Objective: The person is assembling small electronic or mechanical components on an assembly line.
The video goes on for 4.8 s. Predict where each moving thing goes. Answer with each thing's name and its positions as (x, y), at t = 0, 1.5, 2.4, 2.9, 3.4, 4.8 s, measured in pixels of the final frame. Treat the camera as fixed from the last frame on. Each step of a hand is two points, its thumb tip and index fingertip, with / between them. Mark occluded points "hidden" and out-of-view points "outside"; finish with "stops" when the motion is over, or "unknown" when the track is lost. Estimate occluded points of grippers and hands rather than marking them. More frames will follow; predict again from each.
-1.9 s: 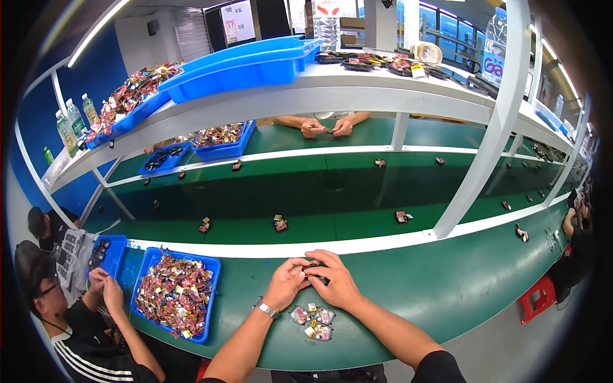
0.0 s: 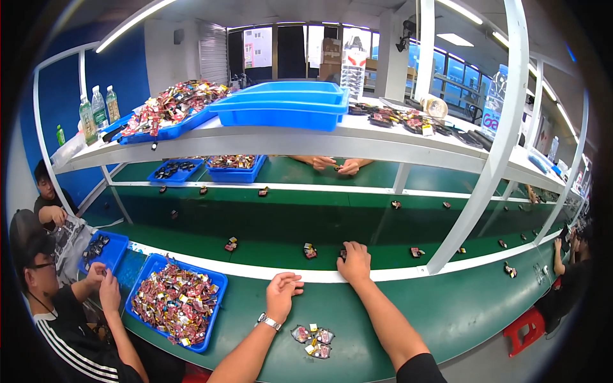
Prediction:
small black electronic module with circuit board: (343, 254) (427, 252) stops
small black electronic module with circuit board: (309, 251) (311, 299) stops
left hand: (292, 283)/(294, 276) (307, 297)/(313, 290) (307, 298)/(313, 290) (308, 303)/(314, 291) (305, 301)/(311, 291) (304, 300)/(308, 292)
right hand: (340, 258)/(346, 243) (318, 304)/(317, 299) (317, 307)/(315, 301) (315, 304)/(315, 300) (313, 305)/(312, 300) (311, 305)/(308, 298)

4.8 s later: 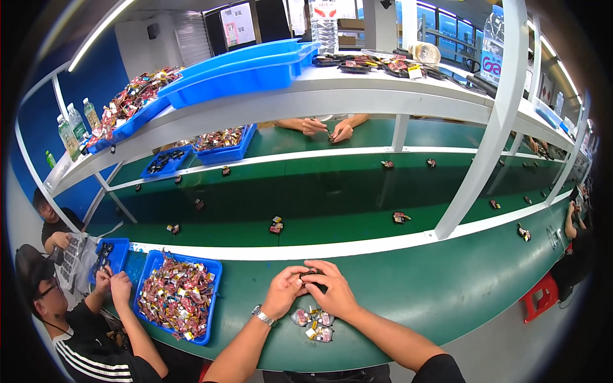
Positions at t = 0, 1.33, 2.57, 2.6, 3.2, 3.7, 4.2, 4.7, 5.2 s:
small black electronic module with circuit board: (310, 277) (295, 289) (368, 242) stops
small black electronic module with circuit board: (276, 225) (276, 225) (307, 223) (306, 224) (305, 292) (316, 293) (318, 290) stops
left hand: (301, 280)/(306, 270) (303, 277)/(307, 270) (297, 271)/(300, 266) (298, 271)/(301, 265) (306, 275)/(317, 270) (307, 279)/(315, 270) (308, 282)/(315, 272) stops
right hand: (309, 285)/(305, 278) (313, 280)/(312, 272) (304, 229)/(320, 220) (307, 228)/(321, 219) (324, 289)/(314, 271) (322, 290)/(320, 284) (318, 289)/(317, 284) stops

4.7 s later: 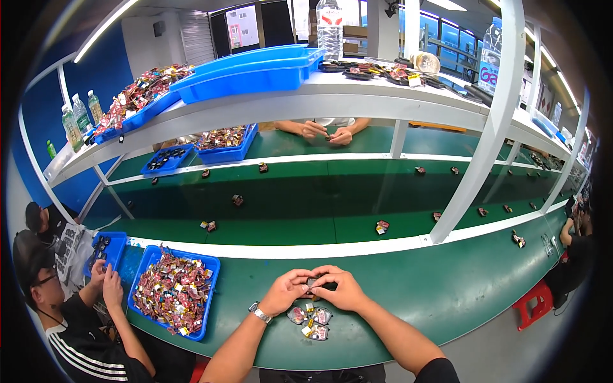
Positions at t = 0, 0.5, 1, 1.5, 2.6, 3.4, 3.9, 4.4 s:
small black electronic module with circuit board: (313, 283) (315, 282) (312, 281) (310, 279) (304, 279) (310, 283) (333, 231) (348, 231)
small black electronic module with circuit board: (238, 200) (238, 200) (238, 200) (238, 200) (238, 200) (238, 200) (238, 200) (286, 199)
left hand: (307, 288)/(312, 274) (304, 284)/(309, 273) (303, 281)/(309, 272) (299, 280)/(303, 273) (305, 279)/(311, 271) (304, 279)/(307, 272) (272, 264)/(270, 257) (287, 208)/(272, 198)
right hand: (315, 290)/(314, 286) (313, 289)/(311, 283) (311, 288)/(307, 281) (308, 288)/(305, 278) (313, 282)/(312, 277) (310, 282)/(311, 272) (339, 226)/(343, 218) (336, 226)/(334, 223)

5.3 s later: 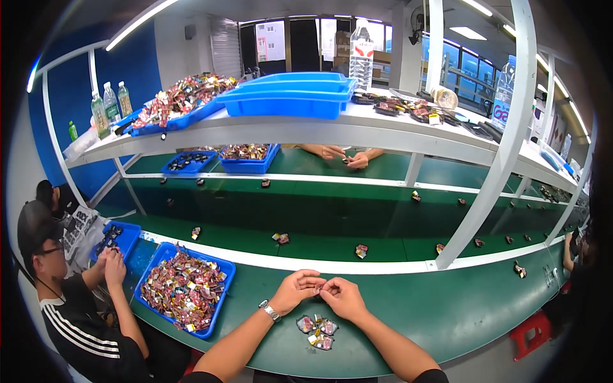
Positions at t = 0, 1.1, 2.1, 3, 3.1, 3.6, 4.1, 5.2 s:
small black electronic module with circuit board: (319, 288) (328, 284) (336, 283) (339, 291) (340, 290) (343, 285) stops
left hand: (316, 291)/(319, 275) (319, 290)/(325, 281) (318, 292)/(323, 281) (316, 290)/(317, 289) (315, 289)/(318, 286) (314, 289)/(319, 283) stops

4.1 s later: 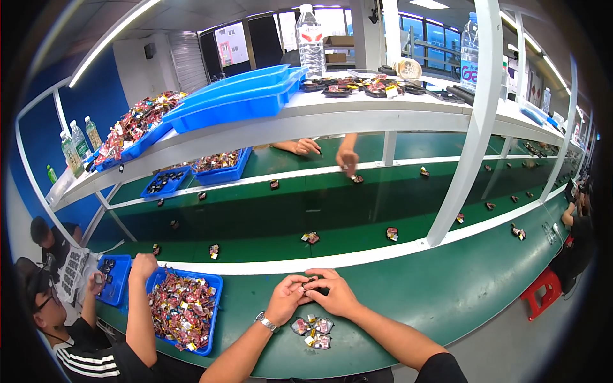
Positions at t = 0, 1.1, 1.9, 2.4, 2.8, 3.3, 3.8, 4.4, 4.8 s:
small black electronic module with circuit board: (309, 285) (310, 285) (296, 287) (293, 288) (293, 284) (359, 253) (409, 223) stops
small black electronic module with circuit board: (310, 237) (310, 237) (310, 237) (310, 237) (310, 237) (310, 237) (319, 267) (298, 288) (302, 286)
right hand: (309, 293)/(305, 287) (315, 289)/(313, 284) (316, 290)/(312, 283) (317, 290)/(310, 284) (309, 292)/(307, 282) (362, 233)/(369, 222) (333, 274)/(332, 249) (312, 291)/(309, 281) (317, 291)/(313, 285)

